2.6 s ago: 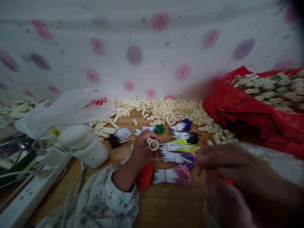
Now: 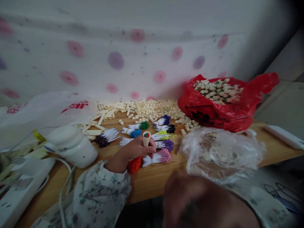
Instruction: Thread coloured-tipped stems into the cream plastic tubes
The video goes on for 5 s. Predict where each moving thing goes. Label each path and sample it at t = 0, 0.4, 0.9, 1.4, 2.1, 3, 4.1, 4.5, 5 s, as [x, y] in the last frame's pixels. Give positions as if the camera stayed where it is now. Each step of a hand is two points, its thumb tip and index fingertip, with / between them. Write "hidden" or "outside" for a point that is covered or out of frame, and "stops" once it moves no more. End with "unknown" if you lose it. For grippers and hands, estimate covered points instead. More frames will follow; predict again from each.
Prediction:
cream slotted plastic tube: [146, 138] [149, 152] [151, 153] [150, 137] [141, 137] [138, 135] [148, 130] stops
pink-tipped stem: hidden hidden hidden [160, 135] [150, 134] [166, 132] [152, 130] hidden hidden
left hand: [157, 150]/[154, 153] [156, 169]/[155, 174] [158, 168]/[160, 172] [153, 139]/[149, 143] [151, 135]/[150, 138] [145, 128]/[143, 133] [146, 133]/[148, 128] [147, 132]/[146, 129] [147, 131]/[144, 127]

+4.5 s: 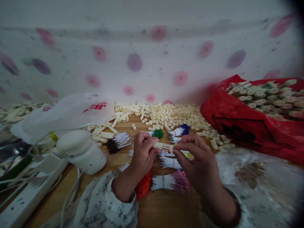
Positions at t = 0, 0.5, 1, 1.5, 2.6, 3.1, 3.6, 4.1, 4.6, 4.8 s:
cream slotted plastic tube: [163, 147] [163, 144] [159, 140] [160, 156] [157, 145] [153, 144] [151, 148] [154, 151] [160, 146] [163, 147]
purple-tipped stem: hidden hidden hidden hidden [167, 148] [166, 150] [201, 169] [168, 158] [171, 147] [171, 149]
left hand: [161, 151]/[160, 142] [161, 148]/[158, 140] [160, 144]/[158, 144] [174, 162]/[174, 164] [170, 154]/[169, 156] [168, 150]/[167, 152] [161, 144]/[158, 149] [162, 147]/[160, 153] [159, 150]/[160, 140] [157, 147]/[161, 141]
right hand: [176, 149]/[173, 149] [175, 146]/[172, 148] [191, 144]/[186, 142] [184, 162]/[183, 166] [172, 150]/[169, 149] [170, 146]/[169, 144] [208, 178]/[203, 177] [177, 169]/[170, 170] [177, 151]/[172, 147] [177, 149]/[173, 147]

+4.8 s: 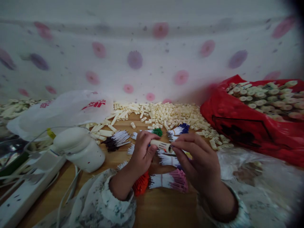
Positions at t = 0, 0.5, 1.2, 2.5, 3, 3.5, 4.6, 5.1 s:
cream slotted plastic tube: [161, 146] [161, 145] [161, 143] [155, 152] [157, 153] [158, 153] [134, 137] [134, 141]
yellow-tipped stem: hidden hidden hidden hidden hidden [186, 152] [157, 141] [158, 142]
left hand: [156, 146]/[160, 140] [157, 148]/[158, 140] [157, 144]/[154, 138] [168, 153]/[166, 157] [168, 153]/[165, 158] [169, 153]/[166, 158] [155, 138]/[155, 139] [157, 141]/[157, 143]
right hand: [176, 148]/[172, 146] [174, 147]/[172, 147] [173, 143]/[169, 145] [193, 151]/[192, 154] [190, 153]/[190, 154] [188, 153]/[190, 156] [165, 152]/[164, 146] [173, 149]/[172, 145]

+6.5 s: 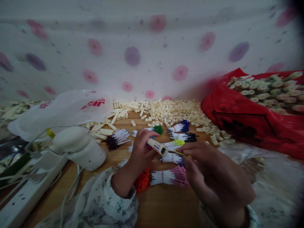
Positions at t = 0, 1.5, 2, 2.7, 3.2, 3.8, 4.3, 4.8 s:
cream slotted plastic tube: [157, 146] [157, 141] [154, 138] [156, 139] [156, 139] [155, 138] [158, 144] [149, 141]
black-tipped stem: hidden hidden hidden hidden hidden [174, 140] [168, 149] [160, 147]
left hand: [163, 147]/[160, 137] [156, 144]/[159, 143] [159, 141]/[157, 142] [160, 141]/[157, 143] [161, 141]/[158, 143] [160, 140]/[157, 141] [167, 148]/[166, 150] [164, 143]/[162, 150]
right hand: [183, 159]/[180, 156] [199, 140]/[196, 142] [192, 137]/[190, 137] [186, 137]/[186, 137] [184, 138]/[181, 138] [193, 141]/[180, 135] [178, 146]/[170, 151] [172, 139]/[166, 133]

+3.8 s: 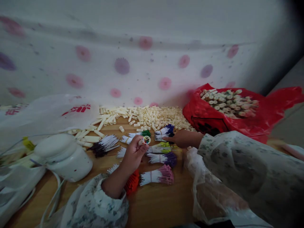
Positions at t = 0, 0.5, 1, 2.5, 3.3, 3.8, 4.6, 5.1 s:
cream slotted plastic tube: [145, 141] [147, 147] [139, 145] [140, 147] [144, 147] [148, 144] [149, 142] [135, 132]
black-tipped stem: [161, 143] [156, 150] [149, 149] [177, 154] [160, 149] [158, 144] hidden hidden
left hand: [149, 142]/[146, 144] [155, 149]/[155, 151] [153, 145]/[151, 151] [147, 142]/[146, 145] [149, 144]/[147, 141] [144, 147]/[146, 136] [146, 144]/[144, 138] [136, 136]/[139, 137]
right hand: [177, 142]/[166, 138] [164, 147]/[158, 152] [159, 141]/[154, 136] [183, 162]/[180, 153] [167, 154]/[163, 148] [163, 149]/[159, 145] [161, 145]/[157, 145] [233, 124]/[204, 113]

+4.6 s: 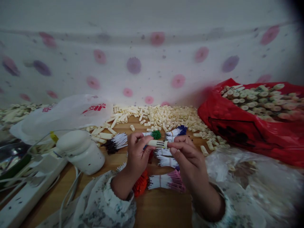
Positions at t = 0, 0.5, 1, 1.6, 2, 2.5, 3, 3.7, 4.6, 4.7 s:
cream slotted plastic tube: [158, 144] [144, 132] [142, 144] [144, 144] [144, 144] [145, 145] [145, 144] [152, 147] [147, 149] [148, 150]
dark blue-tipped stem: hidden hidden hidden hidden hidden hidden [175, 128] [165, 145] [196, 146] [190, 166]
left hand: [155, 146]/[154, 139] [145, 137]/[148, 138] [155, 141]/[151, 146] [155, 142]/[152, 147] [156, 143]/[152, 147] [156, 142]/[152, 147] [154, 141]/[152, 146] [163, 149]/[163, 153] [154, 142]/[155, 148] [154, 142]/[155, 149]
right hand: [172, 149]/[167, 148] [273, 130]/[228, 114] [182, 130]/[179, 130] [180, 130]/[179, 130] [180, 131]/[179, 130] [179, 133]/[177, 132] [185, 133]/[180, 133] [170, 142]/[169, 140] [207, 153]/[206, 146] [203, 183]/[205, 174]

